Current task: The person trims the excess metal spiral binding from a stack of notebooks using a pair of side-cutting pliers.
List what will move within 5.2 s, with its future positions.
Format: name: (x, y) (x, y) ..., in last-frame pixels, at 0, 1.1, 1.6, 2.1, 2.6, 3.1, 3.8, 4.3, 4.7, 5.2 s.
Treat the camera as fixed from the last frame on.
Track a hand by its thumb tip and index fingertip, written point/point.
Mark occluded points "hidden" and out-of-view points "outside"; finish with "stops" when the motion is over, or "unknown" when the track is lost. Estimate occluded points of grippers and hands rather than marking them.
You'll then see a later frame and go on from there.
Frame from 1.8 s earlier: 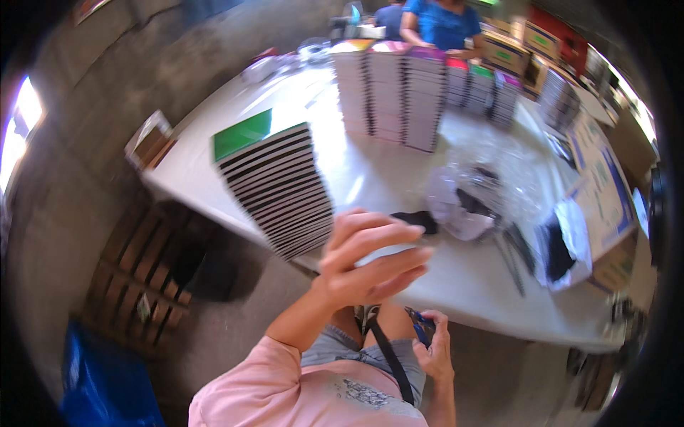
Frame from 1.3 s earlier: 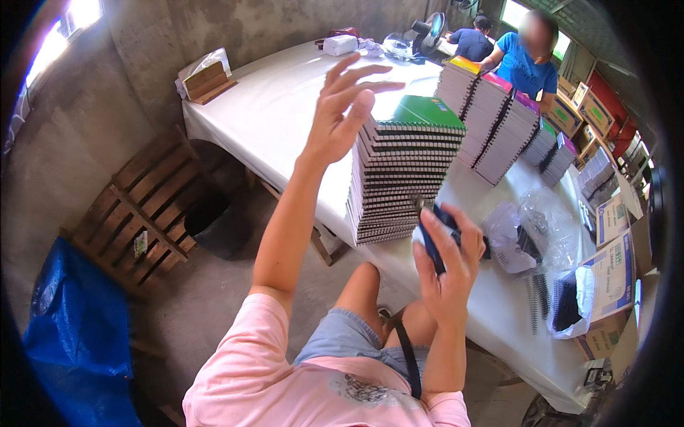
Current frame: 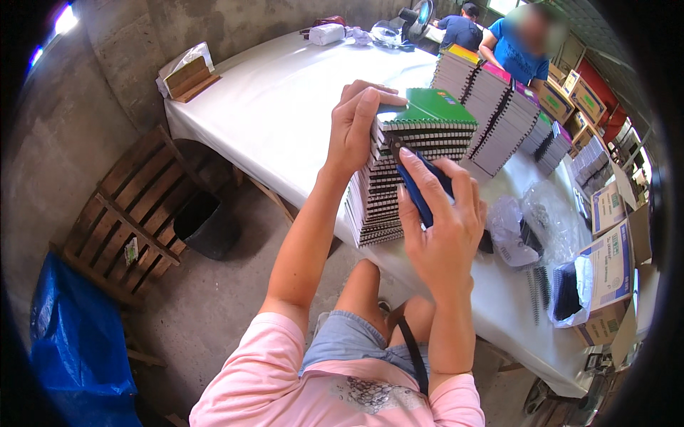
blue-handled side-cutting pliers: (411, 174) (406, 185) (403, 185) (404, 193) (403, 190) (406, 199) (388, 206) (385, 202) (386, 217) (384, 208)
right hand: (410, 193)/(411, 158) (403, 205)/(410, 166) (403, 203)/(404, 171) (396, 212)/(408, 175) (402, 209)/(402, 176) (402, 220)/(414, 182) (394, 217)/(386, 191) (379, 221)/(392, 185) (378, 231)/(395, 199) (377, 224)/(388, 191)

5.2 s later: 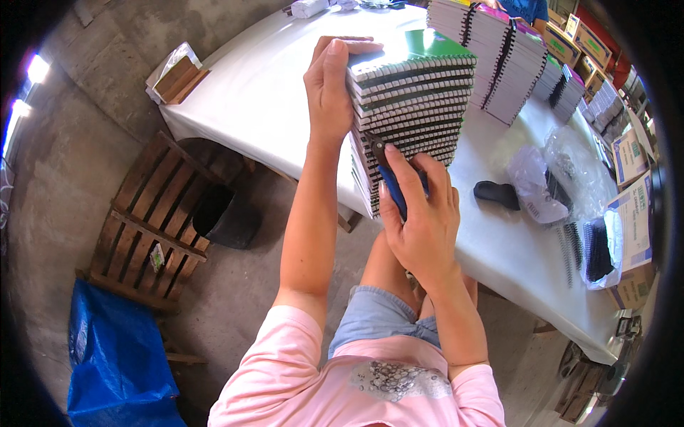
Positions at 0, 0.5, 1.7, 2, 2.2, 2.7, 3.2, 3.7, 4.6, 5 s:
blue-handled side-cutting pliers: (389, 173) (385, 178) (392, 187) (389, 187) (389, 187) (387, 192) (392, 197) (389, 201) (388, 207) (390, 217)
left hand: (335, 44)/(379, 51) (334, 43)/(379, 51) (331, 41)/(375, 51) (325, 42)/(366, 45) (325, 43)/(366, 45) (326, 41)/(364, 42) (324, 41)/(363, 41) (323, 40)/(361, 41) (318, 41)/(357, 40) (320, 38)/(360, 47)
right hand: (385, 192)/(389, 152) (384, 195)/(389, 156) (390, 205)/(398, 166) (381, 206)/(384, 171) (385, 209)/(385, 175) (383, 210)/(388, 175) (389, 212)/(398, 177) (384, 215)/(394, 184) (386, 222)/(393, 191) (381, 229)/(393, 198)

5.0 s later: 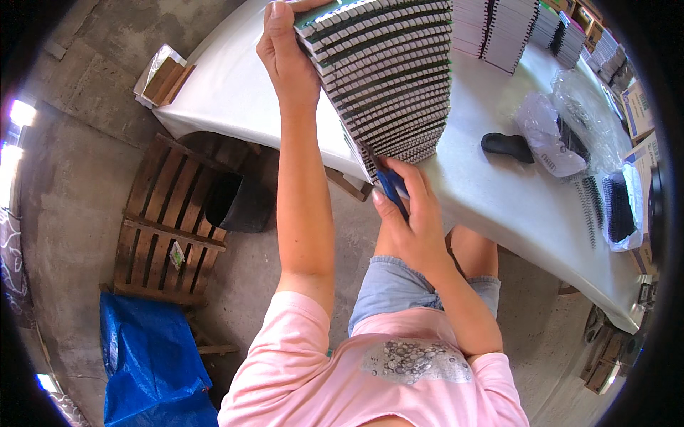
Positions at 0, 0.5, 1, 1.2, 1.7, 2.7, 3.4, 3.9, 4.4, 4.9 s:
blue-handled side-cutting pliers: (386, 181) (385, 183) (385, 181) (387, 183) (392, 184) (387, 188) (391, 192) (386, 191) (377, 201) (388, 192)
right hand: (378, 196)/(387, 160) (379, 196)/(382, 163) (385, 193)/(391, 159) (385, 196)/(389, 162) (386, 199)/(393, 166) (387, 200)/(392, 168) (386, 204)/(392, 171) (385, 202)/(386, 170) (376, 209)/(379, 180) (386, 204)/(390, 174)

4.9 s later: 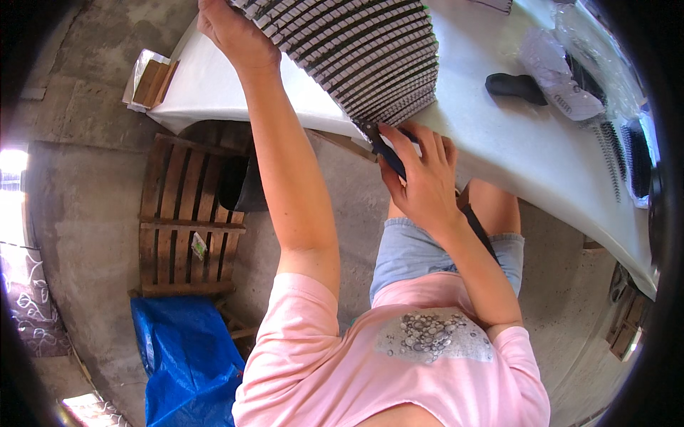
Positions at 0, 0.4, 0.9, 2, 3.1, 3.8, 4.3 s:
right hand: (387, 163)/(384, 129) (388, 163)/(378, 131) (396, 160)/(382, 126) (373, 167)/(371, 139) (381, 167)/(383, 136) (395, 162)/(381, 133) (391, 170)/(390, 138)

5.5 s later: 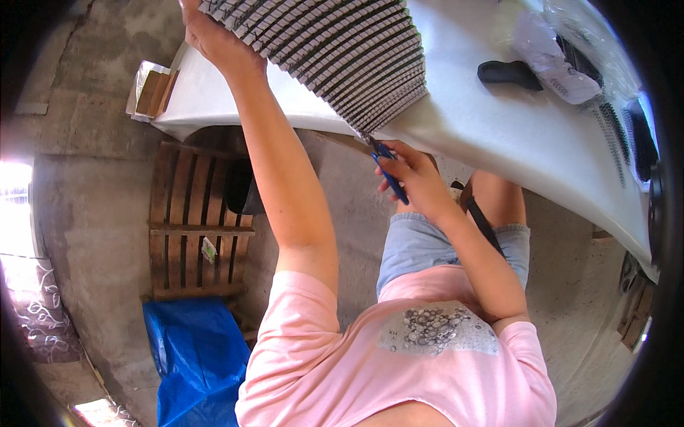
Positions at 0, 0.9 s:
right hand: (382, 170)/(378, 148) (394, 171)/(395, 143)

